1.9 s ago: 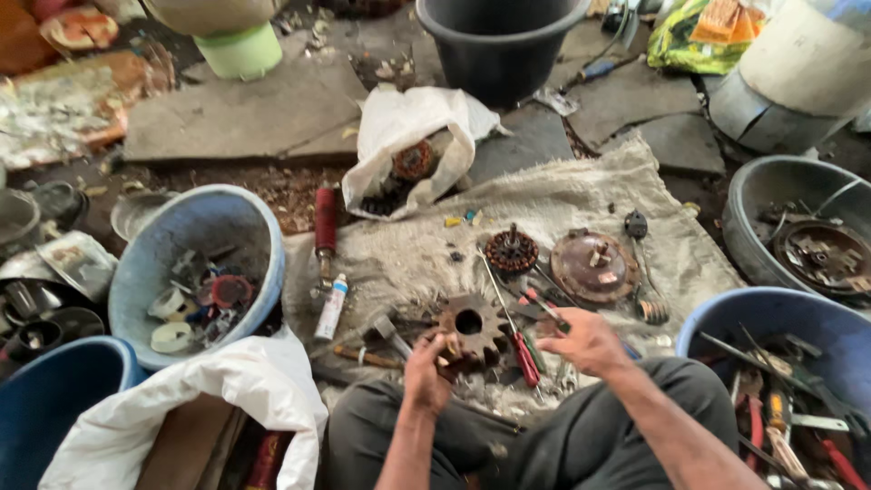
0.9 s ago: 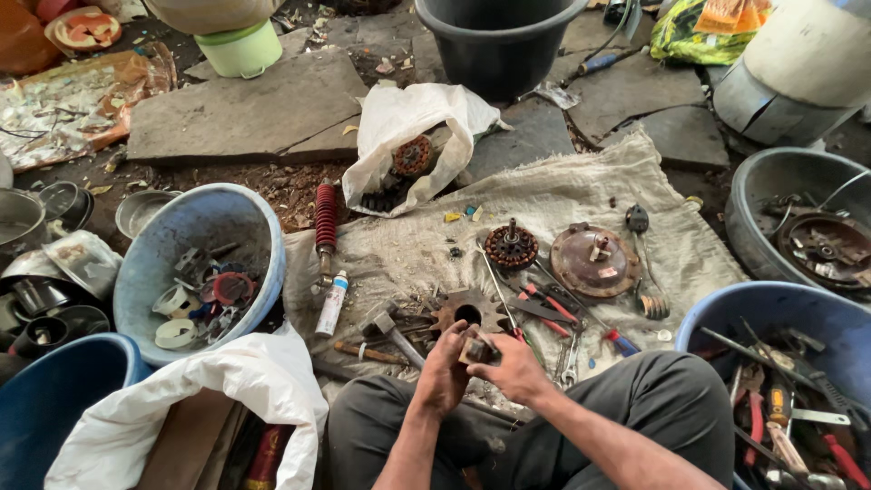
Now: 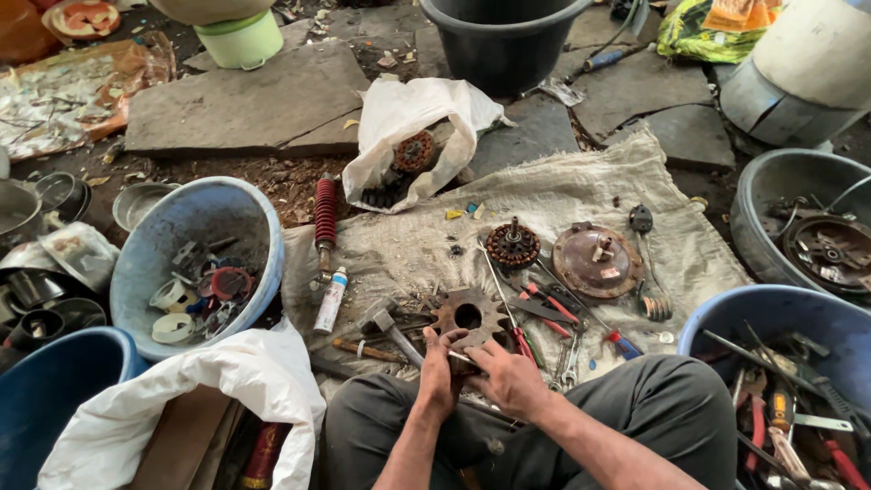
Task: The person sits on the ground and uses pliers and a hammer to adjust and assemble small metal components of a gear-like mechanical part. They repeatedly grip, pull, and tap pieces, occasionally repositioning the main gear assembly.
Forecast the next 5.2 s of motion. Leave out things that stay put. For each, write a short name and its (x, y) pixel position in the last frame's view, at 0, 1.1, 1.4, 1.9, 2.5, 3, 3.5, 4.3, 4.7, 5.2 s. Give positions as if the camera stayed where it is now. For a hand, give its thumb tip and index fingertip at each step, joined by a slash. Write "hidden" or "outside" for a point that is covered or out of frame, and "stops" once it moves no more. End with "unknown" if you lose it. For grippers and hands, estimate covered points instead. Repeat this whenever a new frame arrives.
small rusty metal component: (460, 359) (438, 334) (449, 329) (471, 332) (474, 323) (463, 302) (445, 330) (466, 354) (462, 364) (461, 362)
small black-handled screwdriver: (468, 361) (489, 328) (482, 325) hidden hidden hidden hidden (483, 362) (485, 379) (486, 377)
left hand: (426, 331)/(466, 333) (441, 328)/(437, 329) (454, 333)/(432, 314) (473, 340)/(458, 304) (481, 335)/(455, 296) (413, 327)/(401, 320) (428, 324)/(427, 319) (441, 331)/(470, 328) (426, 335)/(461, 344) (424, 334)/(464, 347)
right hand: (469, 386)/(468, 353) (476, 333)/(478, 334) (472, 325)/(468, 320) (466, 324)/(465, 321) (471, 320)/(468, 306) (453, 316)/(466, 292) (453, 339)/(462, 306) (461, 375)/(474, 336) (490, 385)/(481, 371) (492, 381)/(483, 365)

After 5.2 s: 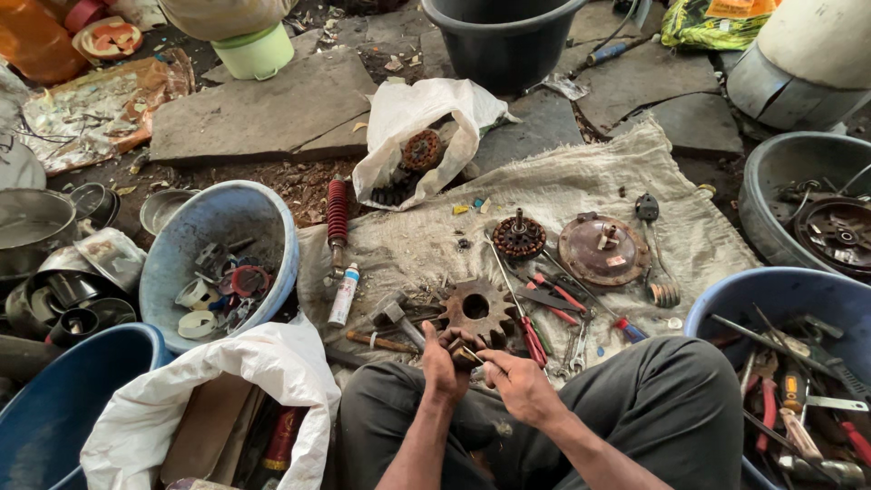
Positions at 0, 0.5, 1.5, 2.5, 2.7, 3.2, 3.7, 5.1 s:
small black-handled screwdriver: (483, 363) (483, 362) (483, 351) (475, 355) (464, 361) (459, 360) (468, 359) (473, 357)
left hand: (424, 325)/(462, 336) (440, 320)/(465, 340) (419, 329)/(451, 326) (432, 321)/(462, 342) (426, 326)/(458, 341) (419, 336)/(445, 340) (423, 329)/(445, 336) (427, 325)/(449, 334)
right hand: (489, 366)/(480, 353) (481, 368)/(476, 355) (484, 359)/(479, 347) (476, 363)/(470, 355) (467, 365)/(461, 352) (461, 362)/(456, 354) (467, 358)/(456, 354) (477, 364)/(470, 348)

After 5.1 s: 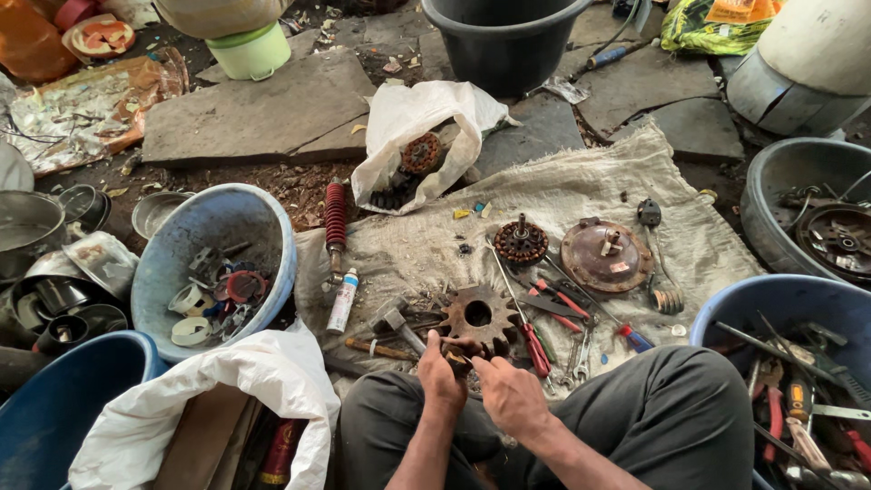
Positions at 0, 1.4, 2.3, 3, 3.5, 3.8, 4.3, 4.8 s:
small black-handled screwdriver: (476, 366) (484, 358) (482, 358) (478, 366) (473, 369) (482, 362) (501, 350) (486, 355)
left hand: (429, 332)/(451, 341) (435, 334)/(463, 339) (435, 331)/(455, 339) (444, 336)/(469, 342) (435, 342)/(455, 347) (443, 336)/(455, 344) (446, 331)/(469, 343) (461, 327)/(475, 327)
right hand: (481, 373)/(473, 357) (485, 366)/(480, 355) (486, 365)/(478, 359) (479, 368)/(477, 360) (471, 373)/(468, 364) (485, 370)/(482, 358) (489, 360)/(494, 345) (482, 359)/(479, 363)

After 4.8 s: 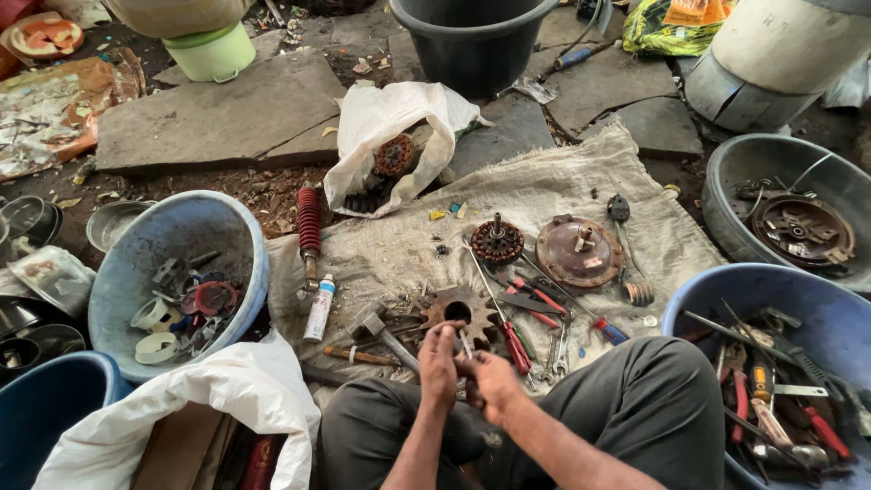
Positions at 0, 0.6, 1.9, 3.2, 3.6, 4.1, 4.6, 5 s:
small rusty metal component: (455, 348) (424, 343) (430, 348) (421, 343) (423, 345) (421, 342) (414, 339) (415, 335)
red-handled pliers: (531, 295) (531, 295) (540, 346) (469, 408) (473, 408) (466, 412) (467, 416) (525, 399)
small black-handled screwdriver: (470, 355) hidden hidden (530, 310) stops
left hand: (444, 328)/(458, 328) (399, 327)/(423, 325) (408, 330)/(427, 333) (392, 330)/(423, 321) (397, 329)/(426, 320) (393, 327)/(425, 326) (388, 328)/(412, 327) (385, 327)/(415, 324)
right hand: (465, 359)/(463, 363) (528, 333)/(536, 330) (536, 377)/(529, 396) (491, 439)/(476, 437) (480, 434)/(472, 435) (463, 439)/(470, 442) (464, 437)/(472, 448) (525, 430)/(530, 450)

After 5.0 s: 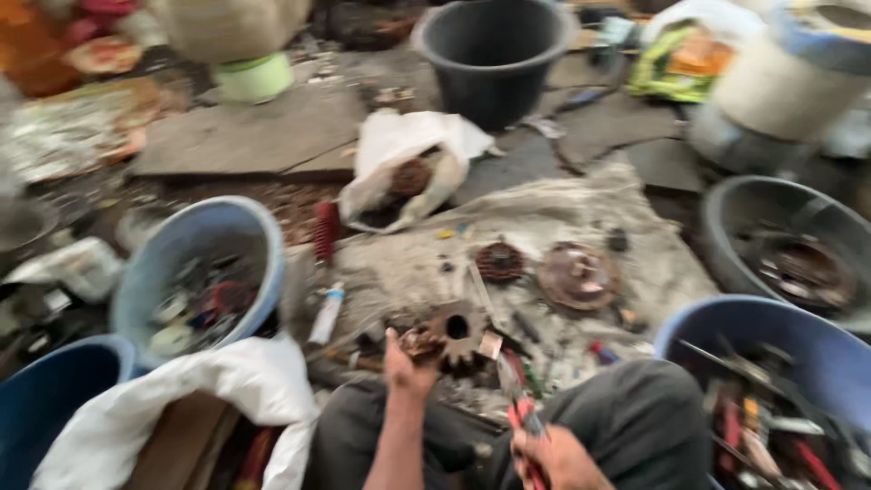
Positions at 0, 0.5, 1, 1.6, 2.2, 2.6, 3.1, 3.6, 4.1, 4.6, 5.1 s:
small rusty metal component: (418, 342) (427, 354) (429, 346) (427, 351) (433, 353) (437, 352) (429, 353) (443, 344) (447, 343) (448, 341) (442, 347)
red-handled pliers: (520, 406) (717, 286) (549, 348) (471, 412) (473, 413) (476, 415) (472, 413) (483, 407) (481, 400) (487, 396) (481, 390)
left hand: (389, 333)/(418, 331) (421, 339)/(431, 332) (406, 332)/(435, 332) (401, 335)/(435, 336) (407, 334)/(438, 340) (411, 331)/(443, 339) (408, 330)/(430, 338) (453, 338)/(453, 329) (458, 337)/(451, 332) (459, 341)/(457, 337) (431, 332)/(437, 324)
right hand: (518, 434)/(523, 454) (728, 260)/(725, 260) (556, 361)/(546, 359) (487, 451)/(474, 442) (489, 448)/(471, 443) (492, 446)/(476, 445) (488, 449)/(482, 452) (497, 446)/(491, 440) (495, 438)/(496, 439) (502, 443)/(496, 438) (497, 428)/(479, 396)

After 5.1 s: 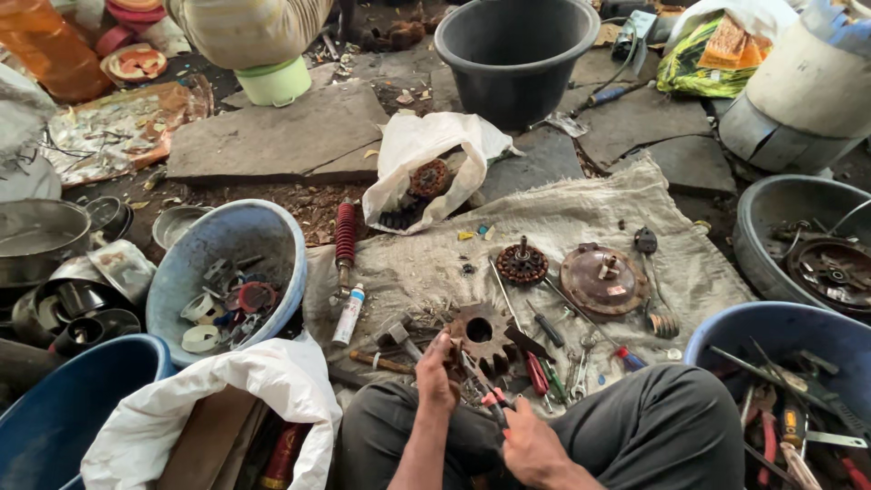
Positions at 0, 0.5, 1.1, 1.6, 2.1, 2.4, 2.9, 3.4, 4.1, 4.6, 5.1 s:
small rusty metal component: (453, 353) (451, 353) (454, 352) (456, 360) (453, 358) (457, 360) (456, 371) (412, 336) (451, 377) (459, 354) (457, 343)
red-handled pliers: (493, 397) (496, 398) (508, 398) (508, 398) (505, 407) (518, 411) (503, 412) (568, 436) (780, 288) (684, 300) (500, 401)
left hand: (442, 338)/(449, 329) (446, 331)/(452, 346) (459, 336)/(461, 349) (468, 340)/(468, 353) (467, 340)/(462, 357) (470, 345)/(466, 361) (458, 339)/(464, 353) (418, 318)/(420, 327) (459, 353)/(458, 356) (457, 331)/(463, 331) (447, 330)/(459, 329)
right hand: (508, 436)/(491, 403) (518, 436)/(506, 418) (537, 431)/(517, 414) (532, 432)/(523, 419) (530, 446)/(522, 433) (544, 451)/(541, 443) (528, 447)/(515, 431) (584, 428)/(561, 434) (777, 273)/(790, 265) (686, 339)/(673, 321) (517, 451)/(501, 434)

